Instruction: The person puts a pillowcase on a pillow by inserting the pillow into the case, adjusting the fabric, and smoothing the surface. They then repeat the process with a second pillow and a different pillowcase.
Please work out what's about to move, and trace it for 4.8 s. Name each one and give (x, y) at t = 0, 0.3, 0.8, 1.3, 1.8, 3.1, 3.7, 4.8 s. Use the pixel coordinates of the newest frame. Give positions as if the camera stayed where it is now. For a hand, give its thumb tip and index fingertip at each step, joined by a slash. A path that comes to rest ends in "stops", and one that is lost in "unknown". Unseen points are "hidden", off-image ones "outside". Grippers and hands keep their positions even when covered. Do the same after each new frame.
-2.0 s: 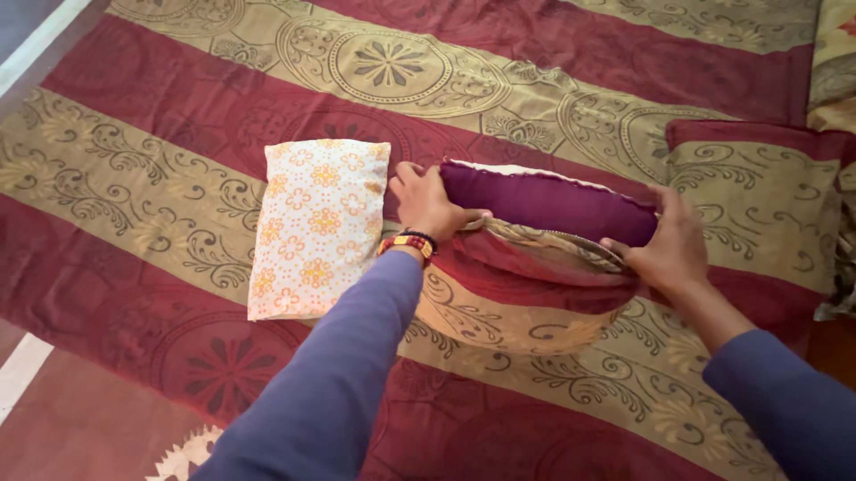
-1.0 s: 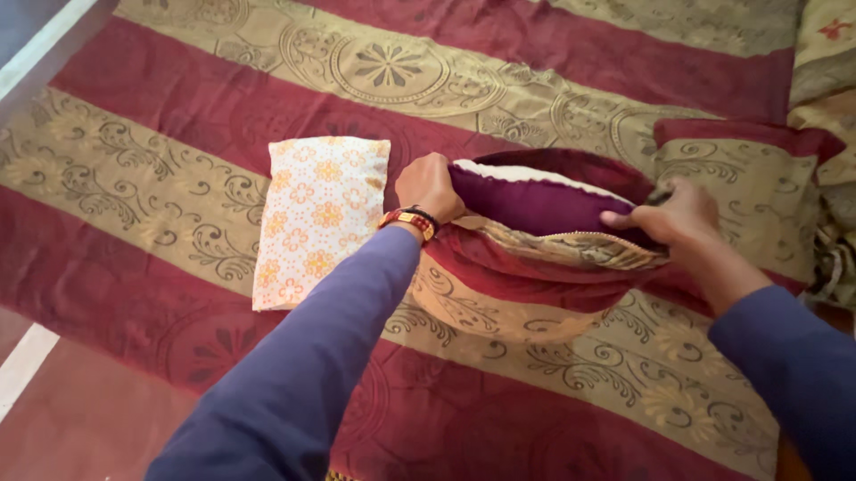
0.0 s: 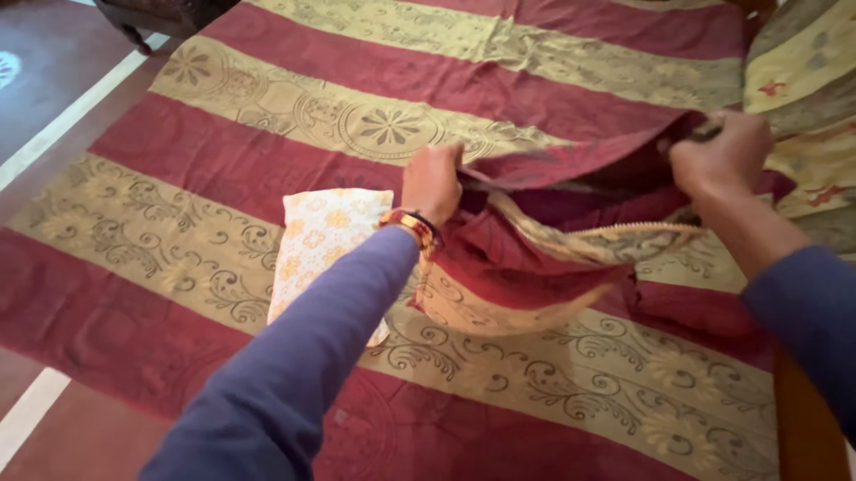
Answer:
maroon and gold patterned pillowcase: (555, 240) (554, 177) (534, 248) (515, 277) (499, 279) (502, 288) (503, 286) (506, 297)
purple and white pillow: (562, 210) (561, 162) (536, 256) (528, 338) (511, 352) hidden hidden hidden
left hand: (450, 169)/(455, 165) (437, 125)/(443, 121) (436, 204)/(443, 197) (446, 289)/(452, 286) (434, 311)/(436, 311) (483, 285)/(484, 288) (502, 299)/(502, 304) (507, 304)/(508, 302)
right hand: (680, 142)/(696, 148) (678, 92)/(700, 90) (607, 208)/(627, 198) (584, 299)/(598, 293) (558, 332)/(571, 322) (526, 303)/(533, 301) (539, 301)/(542, 303) (560, 312)/(570, 320)

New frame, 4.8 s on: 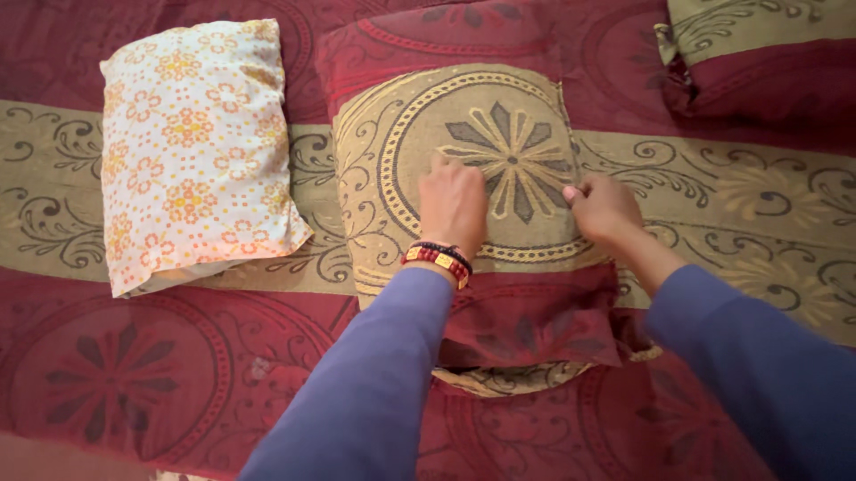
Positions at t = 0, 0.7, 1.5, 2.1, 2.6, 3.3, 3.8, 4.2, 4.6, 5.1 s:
maroon and gold patterned pillowcase: (471, 187) (475, 187) (460, 166) (447, 160) (455, 171) (465, 167) (452, 172) (449, 170) (452, 165) (445, 159)
left hand: (472, 200)/(473, 196) (494, 163)/(469, 148) (424, 108)/(393, 64) (422, 110)/(391, 62) (422, 115)/(390, 70) (482, 122)/(469, 77) (444, 95)/(414, 54) (445, 97)/(412, 52) (455, 96)/(434, 51) (502, 125)/(496, 77)
right hand: (564, 188)/(582, 197) (542, 150)/(569, 118) (438, 102)/(459, 44) (485, 104)/(518, 66) (544, 111)/(578, 126) (555, 103)/(575, 75) (450, 88)/(477, 40) (485, 102)/(526, 67) (515, 122)/(548, 89) (516, 143)/(547, 109)

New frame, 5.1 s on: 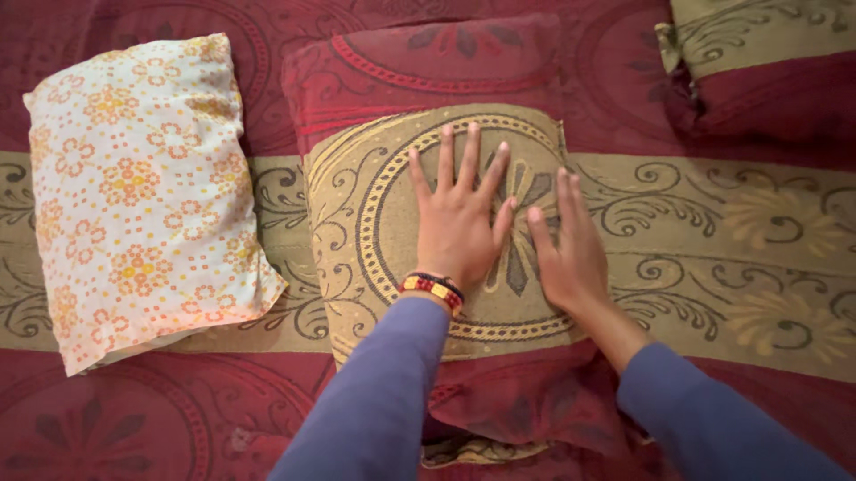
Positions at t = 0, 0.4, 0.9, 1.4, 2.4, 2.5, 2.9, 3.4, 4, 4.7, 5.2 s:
maroon and gold patterned pillowcase: (448, 227) (463, 238) (463, 248) (462, 237) (469, 246) (460, 243) (446, 211) (429, 189) stops
left hand: (515, 198)/(505, 141) (463, 186)/(421, 158) (435, 181)/(423, 180) (436, 199)/(427, 197) (457, 204)/(421, 153) (465, 210)/(420, 165) (575, 233)/(554, 179) (683, 259)/(648, 208) (762, 314)/(751, 252) (767, 318)/(754, 256) (764, 323)/(757, 264)
right hand: (531, 210)/(566, 165) (486, 190)/(502, 173) (497, 185)/(500, 184) (508, 198)/(508, 195) (477, 190)/(509, 134) (480, 195)/(514, 141) (574, 237)/(597, 189) (676, 260)/(708, 213) (777, 278)/outside (792, 291)/outside (772, 314)/(834, 281)

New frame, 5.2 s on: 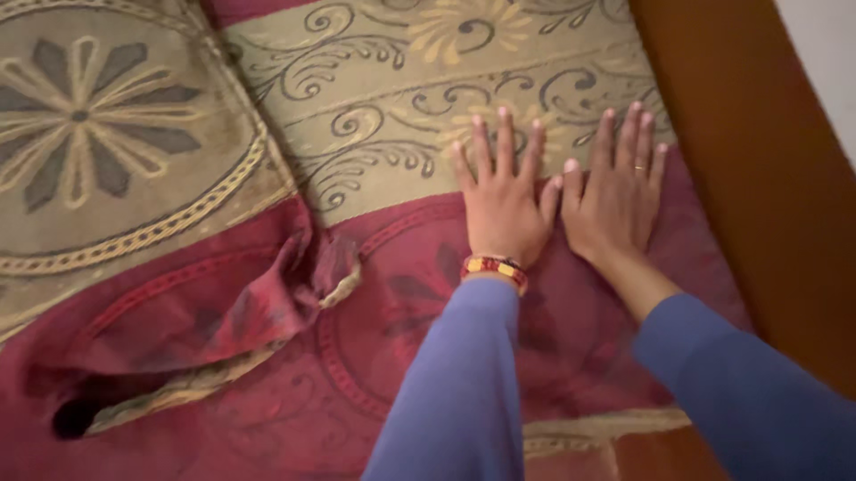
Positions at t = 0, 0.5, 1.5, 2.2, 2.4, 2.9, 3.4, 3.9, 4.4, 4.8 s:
left hand: (559, 179)/(538, 120) (566, 227)/(545, 165) (656, 371)/(656, 288) (757, 354)/(807, 314) (741, 367)/(808, 321) (631, 431)/(725, 366) (640, 383)/(702, 358) (544, 449)/(537, 414) (459, 404)/(457, 393) (466, 422)/(466, 409)
right hand: (569, 165)/(614, 111) (574, 193)/(619, 140) (699, 282)/(800, 278) (843, 259)/(818, 266) (828, 268)/(801, 270) (732, 317)/(717, 311) (667, 306)/(669, 294) (556, 394)/(584, 354) (502, 413)/(507, 413) (507, 419)/(511, 416)

